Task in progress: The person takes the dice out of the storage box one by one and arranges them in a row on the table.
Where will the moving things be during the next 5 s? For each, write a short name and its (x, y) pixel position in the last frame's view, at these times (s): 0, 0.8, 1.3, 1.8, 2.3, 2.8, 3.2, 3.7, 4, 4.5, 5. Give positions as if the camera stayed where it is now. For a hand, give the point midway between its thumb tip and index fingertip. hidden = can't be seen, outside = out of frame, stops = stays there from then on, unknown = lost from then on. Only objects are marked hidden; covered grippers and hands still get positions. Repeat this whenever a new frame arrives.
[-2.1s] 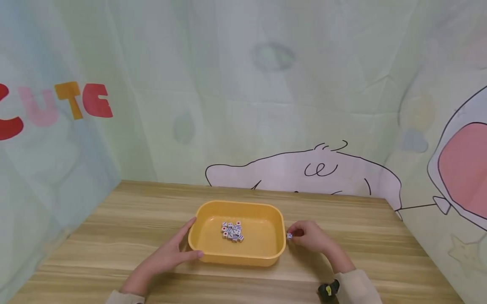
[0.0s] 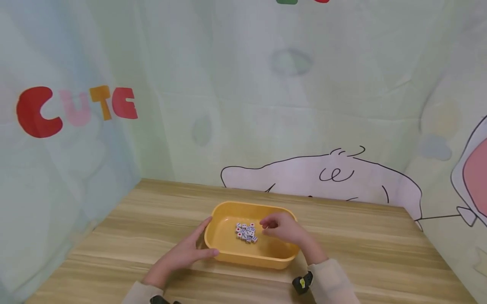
small white die: (255, 240) (255, 240) (254, 239) (255, 240) (257, 237) (282, 223) (308, 225) (312, 240) (311, 244) stops
right hand: (253, 227) (248, 239) (246, 240) (245, 242) (248, 238) (271, 224) (295, 226) (302, 242) stops

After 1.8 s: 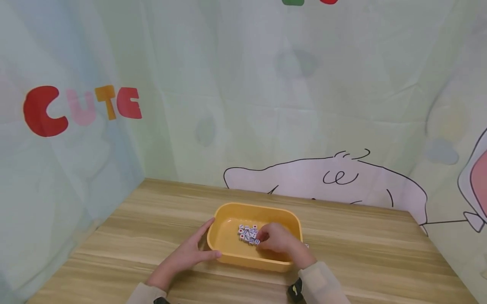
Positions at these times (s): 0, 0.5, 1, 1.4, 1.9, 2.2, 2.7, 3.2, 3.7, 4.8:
small white die: (257, 241) (260, 239) (285, 225) (311, 228) (316, 243) (314, 247) stops
right hand: (248, 244) (251, 240) (274, 226) (299, 228) (305, 245) (303, 249) (303, 249) (303, 247) (279, 225) (243, 241)

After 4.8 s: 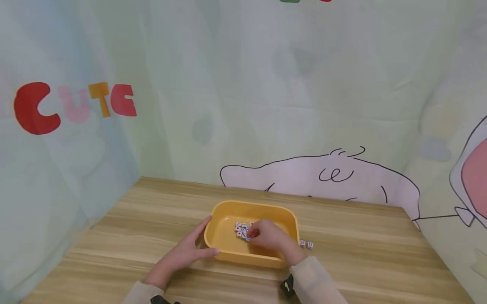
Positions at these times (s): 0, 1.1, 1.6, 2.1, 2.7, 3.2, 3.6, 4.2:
small white die: (248, 237) (257, 233) (290, 222) (315, 229) (317, 242) (316, 244) stops
right hand: (240, 239) (248, 234) (279, 223) (303, 230) (306, 244) (306, 246) stops

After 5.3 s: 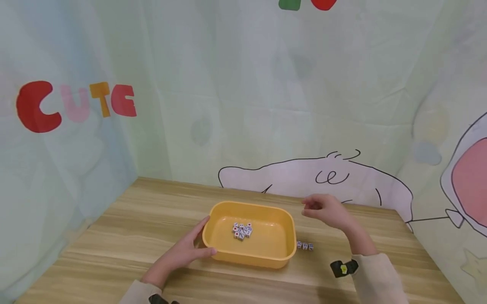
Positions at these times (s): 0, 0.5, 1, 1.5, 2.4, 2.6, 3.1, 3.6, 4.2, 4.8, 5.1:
small white die: hidden hidden hidden (248, 235) (248, 235) (248, 235) (249, 236) (259, 228) (296, 225) (316, 237) (319, 241)
right hand: (291, 209) (252, 214) (242, 227) (239, 233) (239, 236) (239, 236) (239, 237) (250, 230) (284, 227) (303, 239) (307, 242)

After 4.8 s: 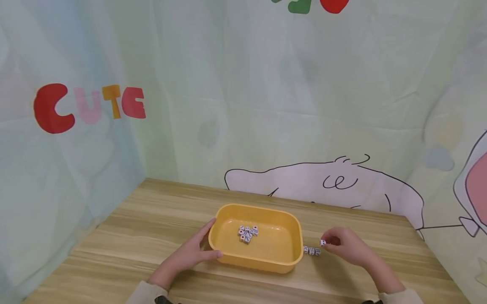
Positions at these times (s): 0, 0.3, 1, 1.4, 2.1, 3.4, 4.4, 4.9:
small white die: (323, 242) (326, 246) (326, 249) (325, 251) stops
right hand: (311, 244) (314, 247) (315, 251) (314, 251) (313, 253) (291, 228) (255, 229) (249, 232)

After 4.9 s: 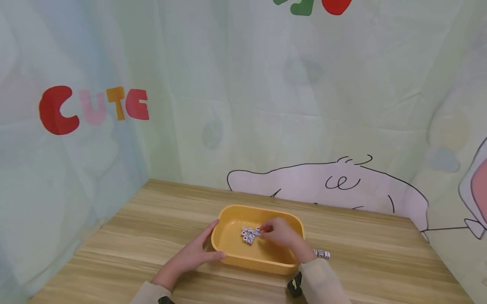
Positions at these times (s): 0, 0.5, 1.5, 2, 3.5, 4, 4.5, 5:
small white die: (258, 233) (258, 233) (258, 234) (261, 229) (323, 235) (335, 245) (335, 252) (334, 254)
right hand: (251, 233) (252, 233) (250, 235) (252, 231) (311, 237) (323, 246) (324, 253) (322, 255)

